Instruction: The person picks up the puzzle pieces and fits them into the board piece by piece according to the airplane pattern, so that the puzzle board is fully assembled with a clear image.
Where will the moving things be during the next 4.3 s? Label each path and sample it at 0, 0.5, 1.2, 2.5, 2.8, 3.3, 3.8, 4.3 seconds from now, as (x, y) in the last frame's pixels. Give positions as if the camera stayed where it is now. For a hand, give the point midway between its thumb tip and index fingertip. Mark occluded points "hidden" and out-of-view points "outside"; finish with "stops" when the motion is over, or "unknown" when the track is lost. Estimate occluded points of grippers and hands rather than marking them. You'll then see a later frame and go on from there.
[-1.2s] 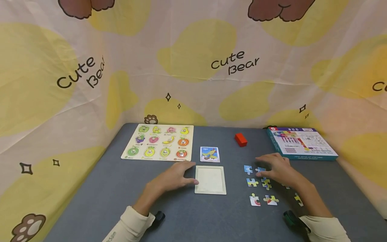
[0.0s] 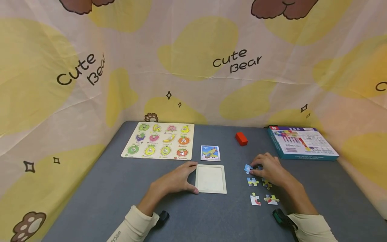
blue sky corner puzzle piece: (248, 169) (244, 167) (221, 173) (202, 171) stops
right hand: (248, 171) (245, 170) (221, 175) (202, 171) (202, 171) (202, 171) (213, 169) (239, 170)

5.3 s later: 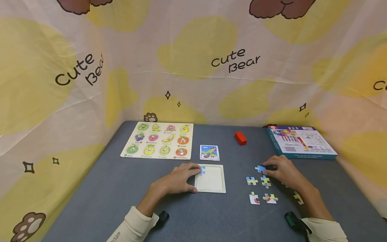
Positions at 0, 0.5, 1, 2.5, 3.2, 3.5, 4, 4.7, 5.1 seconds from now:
blue sky edge puzzle piece: (261, 169) (261, 169) (261, 168) (215, 170) (208, 170) stops
right hand: (260, 171) (261, 172) (261, 172) (215, 172) (209, 172) stops

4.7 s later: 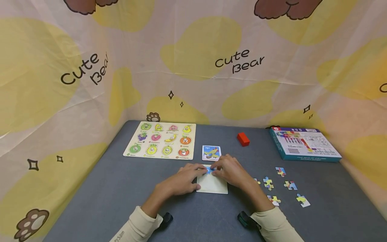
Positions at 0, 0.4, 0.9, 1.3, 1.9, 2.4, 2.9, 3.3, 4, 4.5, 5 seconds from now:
corner puzzle piece with red airplane tail: (281, 171) (281, 171) (281, 171) (281, 171) (281, 171) (281, 171) (281, 171) (280, 172) (278, 171) (256, 170) (235, 170)
right hand: (209, 173) (210, 173) (223, 173) (248, 172) (276, 170) (282, 172) (282, 173) (280, 173) (278, 173) (256, 173) (234, 172)

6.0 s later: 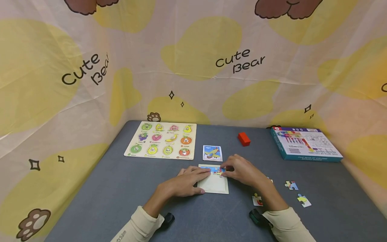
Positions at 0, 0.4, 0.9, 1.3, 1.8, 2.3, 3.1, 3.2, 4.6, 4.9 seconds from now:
right hand: (220, 173) (219, 173) (218, 173) (216, 174) (216, 174) (218, 173) (240, 176) (244, 178) (253, 186) (253, 185)

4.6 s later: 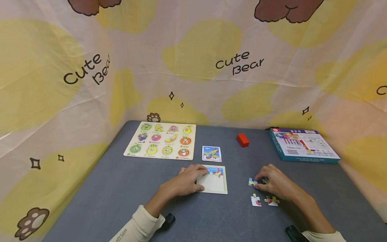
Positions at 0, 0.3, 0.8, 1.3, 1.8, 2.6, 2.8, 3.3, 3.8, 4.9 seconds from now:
blue and yellow edge puzzle piece: (253, 182) (252, 182) (241, 177) (222, 176) (207, 178) stops
right hand: (252, 186) (252, 185) (241, 181) (222, 178) (208, 179) (204, 179) (204, 179) (203, 179) (204, 178) (222, 177)

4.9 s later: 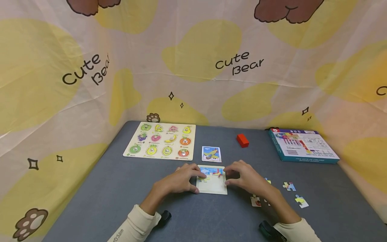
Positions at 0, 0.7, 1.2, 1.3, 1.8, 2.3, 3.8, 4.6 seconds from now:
puzzle piece with yellow airplane body: (268, 181) (268, 181) (267, 183) (267, 184) (267, 183) (267, 184) (227, 178) (212, 179)
right hand: (222, 178) (255, 181) (264, 183) (265, 184) (267, 187) (267, 187) (228, 180) (213, 180)

